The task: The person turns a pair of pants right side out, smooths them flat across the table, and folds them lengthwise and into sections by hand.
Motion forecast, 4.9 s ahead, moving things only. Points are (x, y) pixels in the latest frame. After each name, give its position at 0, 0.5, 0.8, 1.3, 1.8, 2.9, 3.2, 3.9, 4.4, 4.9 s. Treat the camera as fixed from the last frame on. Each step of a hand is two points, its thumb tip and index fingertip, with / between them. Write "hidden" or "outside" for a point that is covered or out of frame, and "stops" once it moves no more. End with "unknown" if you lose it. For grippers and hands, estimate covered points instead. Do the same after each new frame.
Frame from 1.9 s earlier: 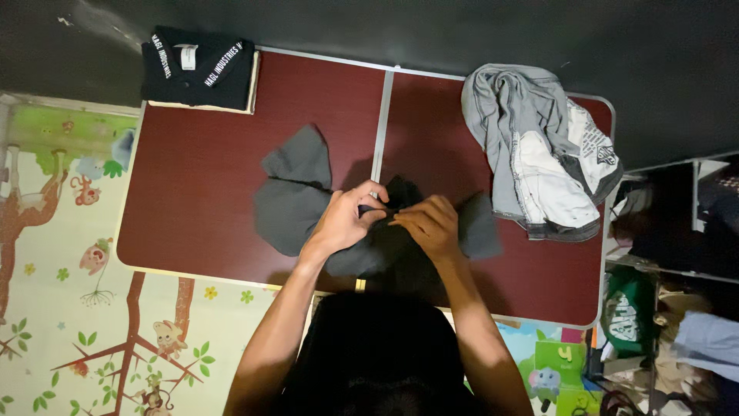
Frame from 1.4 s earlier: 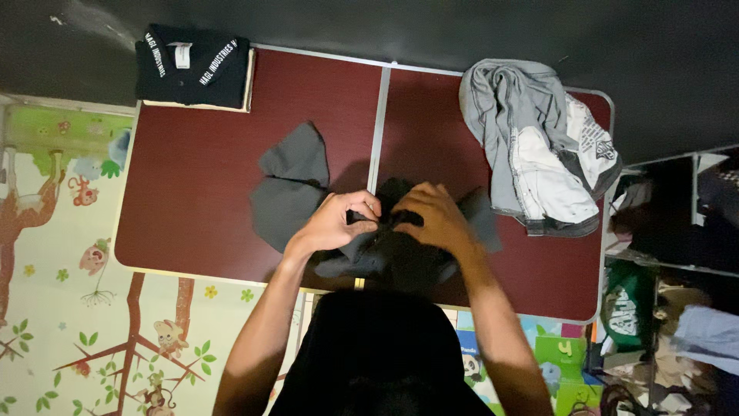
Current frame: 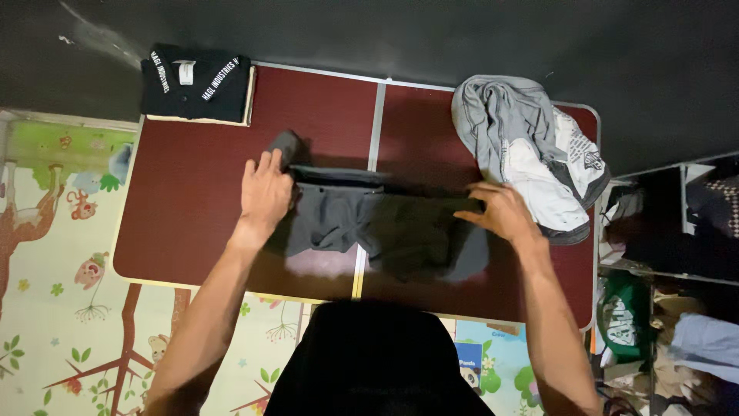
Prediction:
dark gray pants: (375, 222) (371, 217) (371, 213) (372, 213) (365, 225) outside (350, 411) (348, 382) (345, 381) (341, 410)
left hand: (285, 188)/(282, 183) (302, 187)/(286, 164) (298, 170)/(301, 171) (310, 200)/(307, 190) (298, 242)/(287, 251) (225, 387)/(250, 371) (259, 374)/(275, 361) (235, 346)/(247, 333) (228, 354)/(233, 347) outside
right hand: (461, 215)/(470, 195) (464, 193)/(475, 170) (462, 186)/(457, 185) (456, 186)/(466, 184) (440, 247)/(444, 253) (466, 371)/(464, 366) (477, 382)/(477, 369) (469, 377)/(460, 366) (464, 361)/(448, 358) (341, 415)/(346, 400)

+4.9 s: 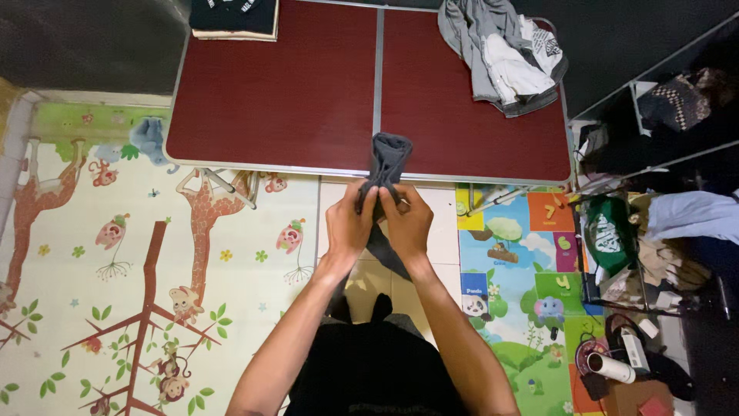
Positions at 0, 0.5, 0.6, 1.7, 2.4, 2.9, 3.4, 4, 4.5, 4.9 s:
dark gray pants: (385, 179) (389, 170) (389, 172) (367, 217) (365, 220) (343, 218) (327, 211) (323, 206) (339, 213) (348, 216)
left hand: (373, 188)/(368, 180) (383, 207)/(376, 182) (371, 199)/(368, 178) (308, 163)/(306, 152) (371, 207)/(364, 182) (312, 199)/(318, 172) (296, 190)/(301, 157) (276, 181)/(267, 155) (308, 189)/(298, 163) (356, 210)/(353, 181)
right hand: (384, 192)/(385, 189) (393, 192)/(385, 183) (389, 198)/(381, 186) (386, 184)/(396, 171) (367, 197)/(371, 182) (408, 204)/(397, 202) (386, 209)/(370, 206) (394, 228)/(394, 212) (415, 227)/(414, 212) (365, 203)/(374, 185)

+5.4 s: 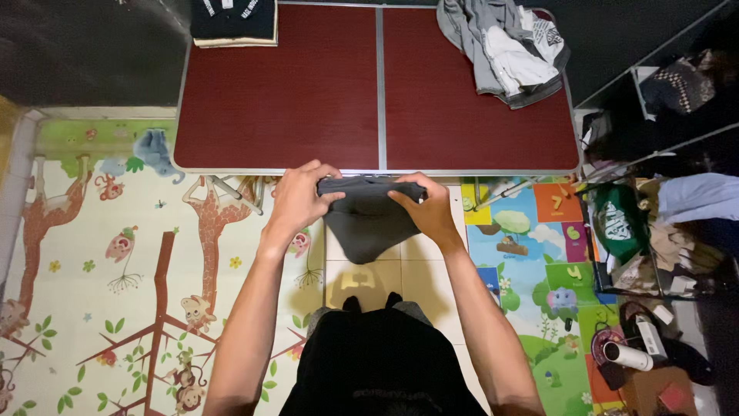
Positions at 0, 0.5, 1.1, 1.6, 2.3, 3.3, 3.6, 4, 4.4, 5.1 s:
dark gray pants: (369, 215) (383, 222) (368, 215) (370, 189) (415, 159) (443, 154) (396, 166) (369, 146) (361, 130) (365, 139)
left hand: (342, 198)/(336, 178) (376, 203)/(377, 190) (358, 198)/(358, 186) (369, 186)/(349, 176) (385, 200)/(384, 194) (307, 207)/(303, 213) (271, 166)/(255, 173) (271, 126)/(243, 128) (278, 132)/(275, 125) (357, 138)/(352, 121)
right hand: (390, 192)/(398, 183) (381, 201)/(386, 186) (397, 204)/(396, 179) (378, 161)/(381, 147) (433, 123)/(426, 104) (560, 102)/(563, 100) (524, 126)/(534, 128) (491, 129)/(504, 131) (480, 115)/(492, 98) (419, 145)/(430, 127)

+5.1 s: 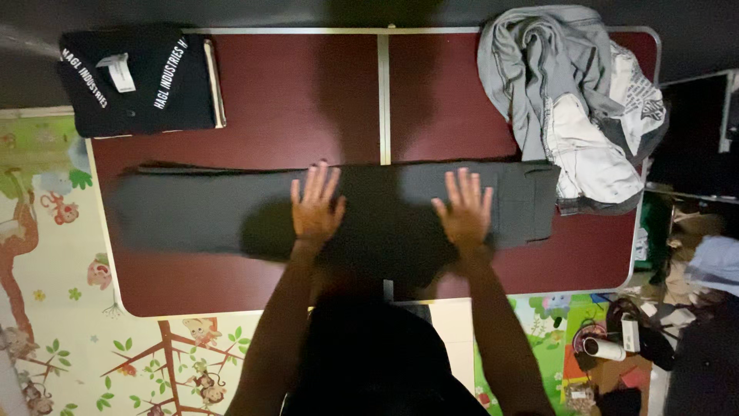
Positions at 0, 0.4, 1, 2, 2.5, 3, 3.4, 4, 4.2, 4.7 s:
left hand: (345, 197)/(336, 168) (379, 208)/(371, 181) (386, 235)/(381, 210) (438, 235)/(436, 207) (440, 234)/(436, 205) (350, 228)/(333, 203) (334, 228)/(327, 199) (186, 201)/(143, 175) (191, 195)/(160, 165) (192, 210)/(187, 182)
right hand: (432, 200)/(451, 172) (428, 202)/(449, 178) (479, 228)/(486, 203) (484, 193)/(496, 164) (477, 196)/(496, 167) (469, 202)/(482, 176) (348, 228)/(352, 202) (353, 213)/(366, 181) (358, 209)/(371, 178) (344, 211)/(356, 176)

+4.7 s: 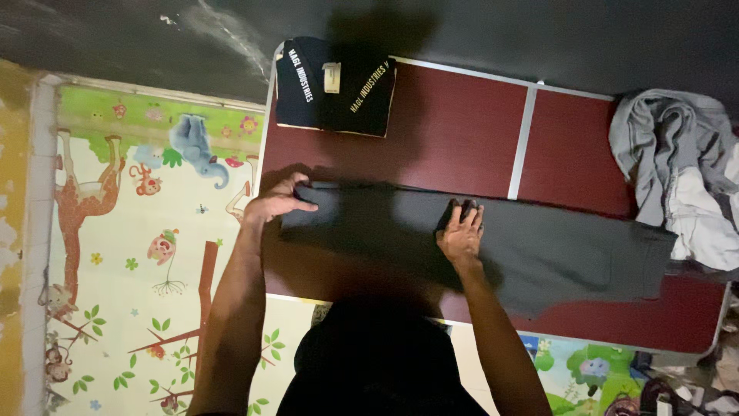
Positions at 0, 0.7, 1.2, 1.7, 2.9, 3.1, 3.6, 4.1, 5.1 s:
left hand: (315, 207)/(307, 180) (313, 201)/(309, 156) (295, 195)/(293, 179) (305, 185)/(291, 176) (298, 179)/(282, 160) (292, 182)/(288, 170) (382, 214)/(387, 201) (353, 212)/(347, 184) (308, 208)/(296, 181)
right hand: (439, 231)/(458, 201) (435, 230)/(455, 199) (436, 231)/(454, 200) (437, 233)/(455, 200) (439, 227)/(454, 199) (443, 224)/(449, 200) (416, 229)/(424, 207) (424, 234)/(434, 210) (415, 234)/(426, 211)

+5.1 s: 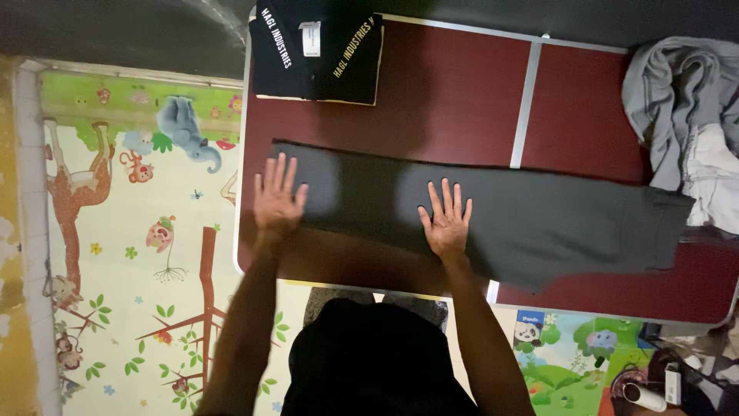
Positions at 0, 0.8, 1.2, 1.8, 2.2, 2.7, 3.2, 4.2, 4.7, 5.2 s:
left hand: (306, 186)/(291, 157) (364, 208)/(357, 180) (357, 206)/(339, 173) (501, 240)/(499, 207) (499, 231)/(495, 197) (494, 202)/(484, 169) (505, 208)/(497, 178) (468, 244)/(461, 216) (374, 237)/(369, 208) (290, 218)/(273, 187)
right hand: (420, 210)/(431, 185) (419, 218)/(438, 192) (511, 236)/(534, 213) (522, 242)/(541, 213) (565, 228)/(592, 203) (540, 207)/(558, 178) (538, 214)/(561, 189) (519, 238)/(533, 213) (486, 242)/(495, 217) (417, 229)/(431, 203)

